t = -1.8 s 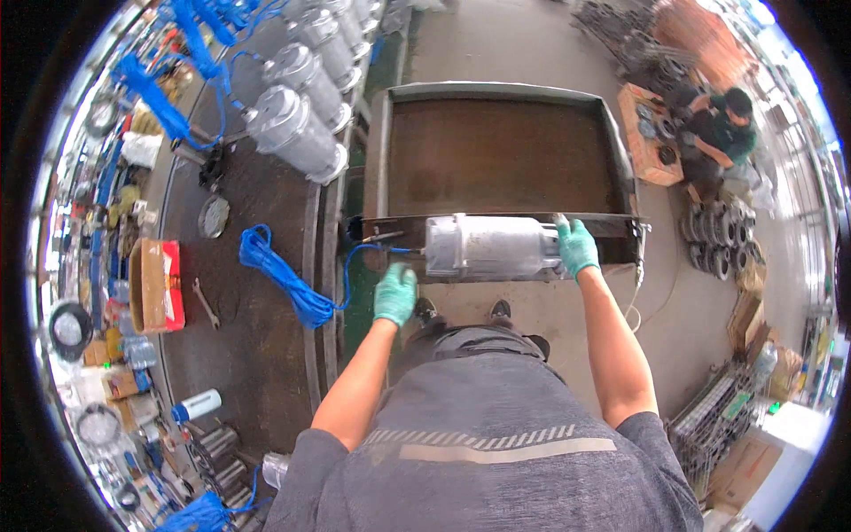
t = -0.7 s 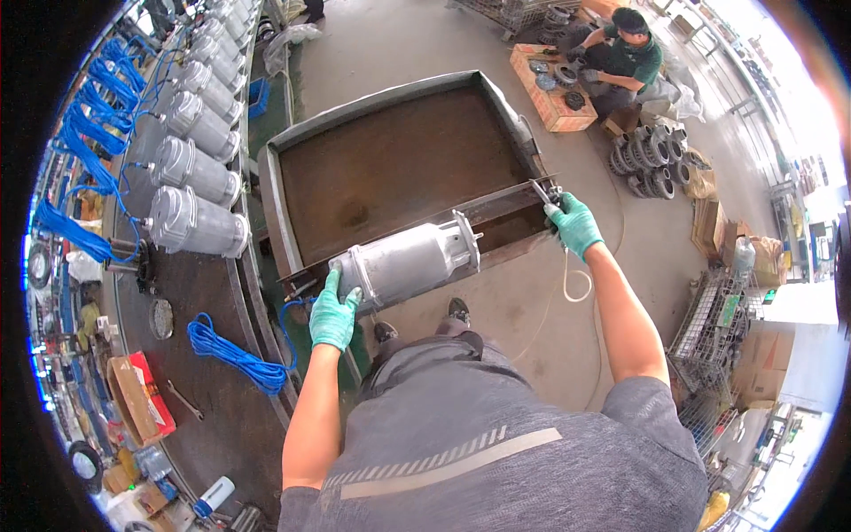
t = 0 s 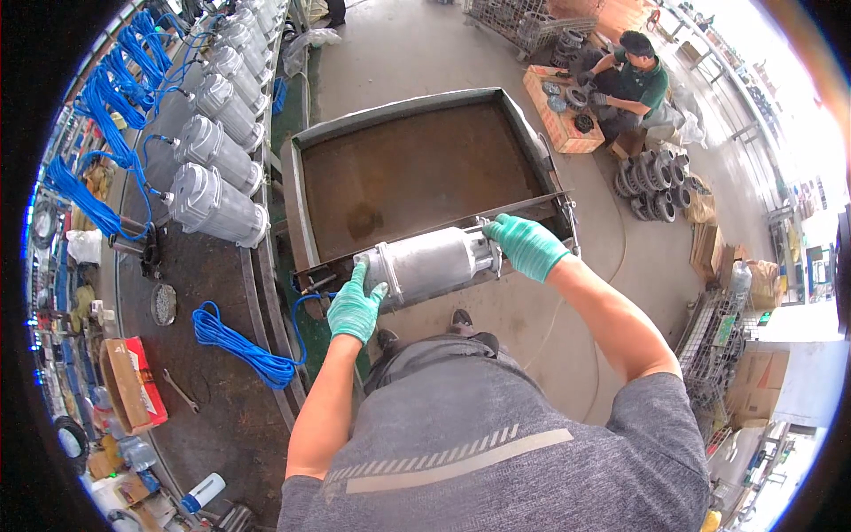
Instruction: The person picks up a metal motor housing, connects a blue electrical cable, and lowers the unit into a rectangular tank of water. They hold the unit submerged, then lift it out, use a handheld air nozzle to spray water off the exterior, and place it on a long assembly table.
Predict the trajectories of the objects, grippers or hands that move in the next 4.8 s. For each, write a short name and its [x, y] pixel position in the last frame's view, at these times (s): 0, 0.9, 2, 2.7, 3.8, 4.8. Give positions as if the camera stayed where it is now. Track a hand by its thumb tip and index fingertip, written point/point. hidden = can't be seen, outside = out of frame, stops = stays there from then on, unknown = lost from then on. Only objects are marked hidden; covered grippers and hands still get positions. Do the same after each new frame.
right hand: [501, 240]/[492, 235] [492, 237]/[501, 231] [492, 235]/[490, 225] [496, 239]/[493, 234] [482, 242]/[478, 222] [471, 230]/[463, 211]

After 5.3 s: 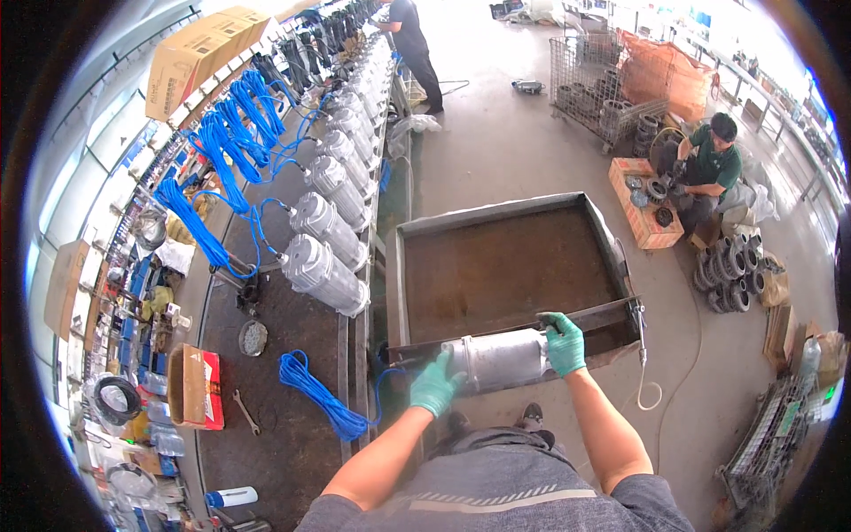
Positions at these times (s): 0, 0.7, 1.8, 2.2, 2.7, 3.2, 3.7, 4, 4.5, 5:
metal air nozzle with hose: [641, 325] [641, 325] [560, 332] [557, 331] [557, 330] [558, 330] [620, 329] [635, 306] [639, 317] [639, 317]
left hand: [464, 377]/[445, 349] [456, 375]/[443, 343] [463, 376]/[449, 346] [464, 378]/[450, 348] [464, 381]/[448, 353] [463, 379]/[447, 348] [455, 377]/[442, 345] [454, 375]/[441, 345] [458, 374]/[439, 348] [408, 355]/[408, 361]
right hand: [549, 328]/[541, 317] [641, 337]/[655, 334] [556, 340]/[565, 331] [556, 342]/[566, 331] [555, 343]/[566, 331] [554, 340]/[564, 330] [616, 338]/[619, 333] [637, 310]/[640, 307] [605, 339]/[602, 310] [559, 329]/[562, 317]

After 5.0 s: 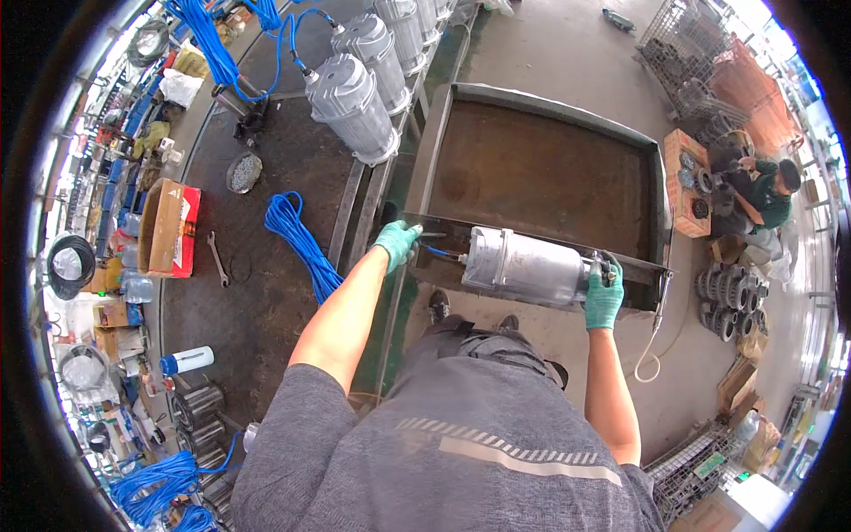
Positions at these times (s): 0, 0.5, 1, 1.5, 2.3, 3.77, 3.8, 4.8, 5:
left hand: [420, 226]/[417, 233] [429, 245]/[427, 243] [444, 245]/[449, 248] [451, 260]/[454, 247] [449, 254]/[457, 242] [443, 256]/[448, 242] [442, 258]/[446, 243] [441, 250]/[443, 242] [438, 253]/[429, 258]

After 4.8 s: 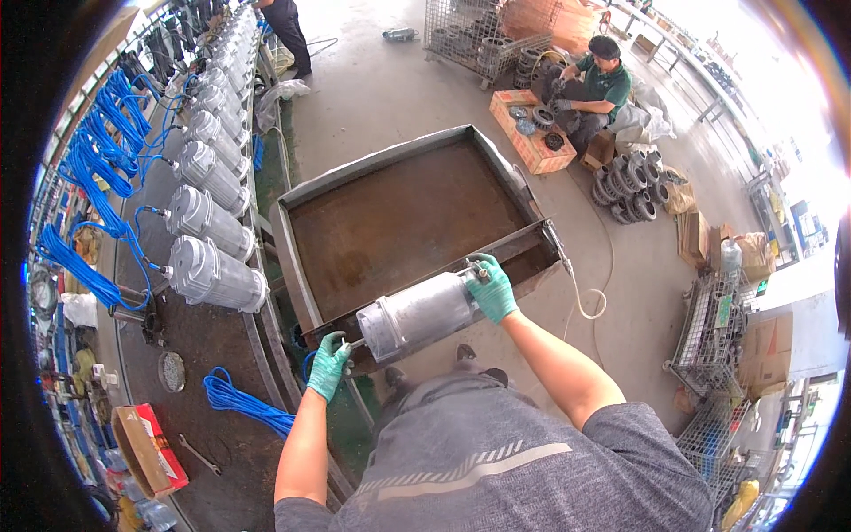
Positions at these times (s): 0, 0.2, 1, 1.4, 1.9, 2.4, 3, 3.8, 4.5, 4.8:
metal air nozzle with hose: [556, 241] [556, 241] [556, 241] [556, 241] [547, 241] [428, 340] [334, 372] stops
left hand: [349, 345]/[347, 337] [349, 349]/[346, 357] [355, 359]/[341, 353] [350, 359]/[334, 349] [338, 373]/[320, 361] [404, 337]/[382, 311] [313, 351]/[324, 357] [333, 348]/[339, 355] [332, 348]/[339, 355] [323, 349]/[331, 356]
right hand: [468, 277]/[470, 267] [467, 278]/[469, 269] [468, 278]/[470, 268] [467, 289]/[470, 260] [550, 261]/[557, 266] [442, 362]/[441, 349] [480, 286]/[481, 251] [478, 280]/[469, 275] stops

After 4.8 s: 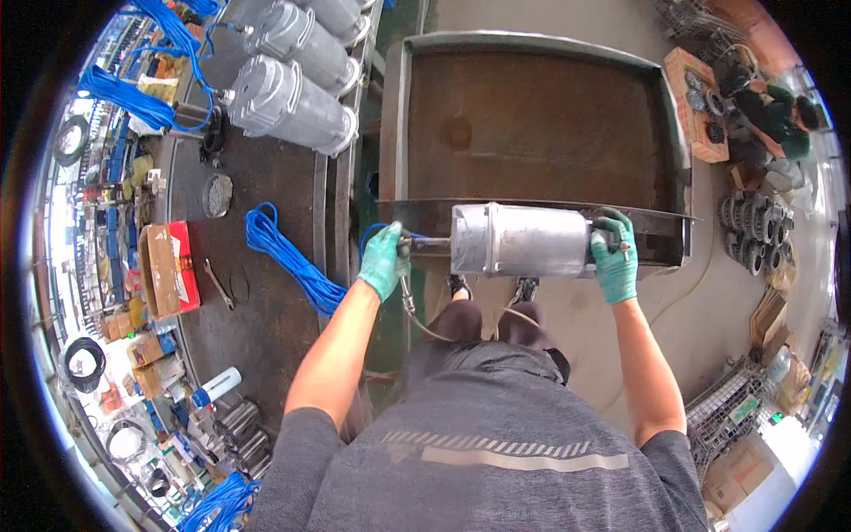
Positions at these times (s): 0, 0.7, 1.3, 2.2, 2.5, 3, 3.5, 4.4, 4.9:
silver metal motor housing: [527, 241] [532, 256] [540, 246] [534, 237] [536, 240] [543, 242] [542, 244] [530, 242] [573, 164]
metal air nozzle with hose: [403, 258] [623, 303] [618, 244] [613, 237] [612, 238] [683, 236] [683, 239] [691, 234] [691, 234]
left hand: [395, 224]/[400, 235] [597, 251]/[594, 234] [529, 268]/[523, 210] [530, 272]/[525, 212] [529, 272]/[524, 213] [523, 269]/[519, 209] [529, 268]/[521, 210] [373, 251]/[363, 251] [347, 203]/[339, 218]
right hand: [597, 238]/[598, 222] [610, 309]/[634, 265] [614, 248]/[625, 239] [612, 246]/[620, 231] [608, 247]/[619, 234] [674, 251]/[673, 250] [683, 220]/[691, 220] [618, 248]/[607, 245] [686, 168]/[678, 164]

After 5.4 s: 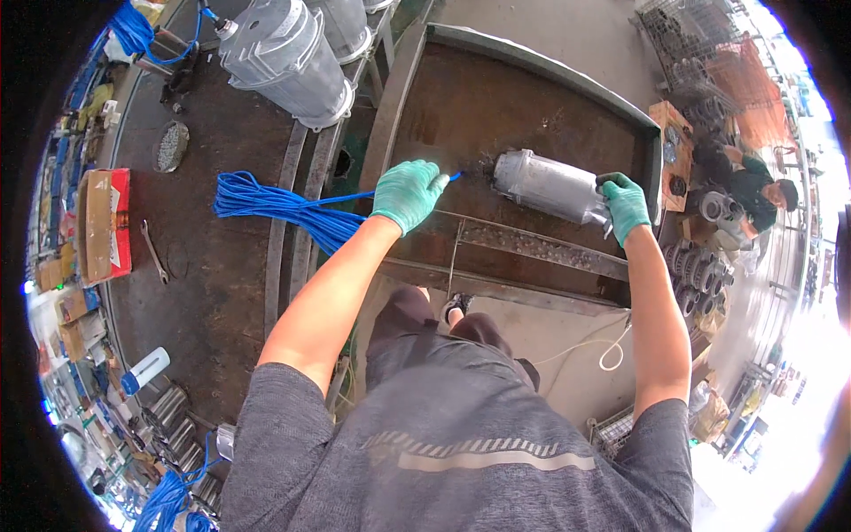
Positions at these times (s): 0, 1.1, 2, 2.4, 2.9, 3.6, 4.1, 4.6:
silver metal motor housing: [549, 188] [516, 173] stops
left hand: [445, 175]/[430, 180] [429, 172]/[414, 183] [428, 168]/[411, 180] [427, 169]/[411, 180] [419, 168]/[401, 177] stops
right hand: [603, 186]/[596, 179] [576, 194]/[578, 187] [578, 191]/[581, 183] [632, 221]/[633, 221] [633, 222]/[630, 234] stops

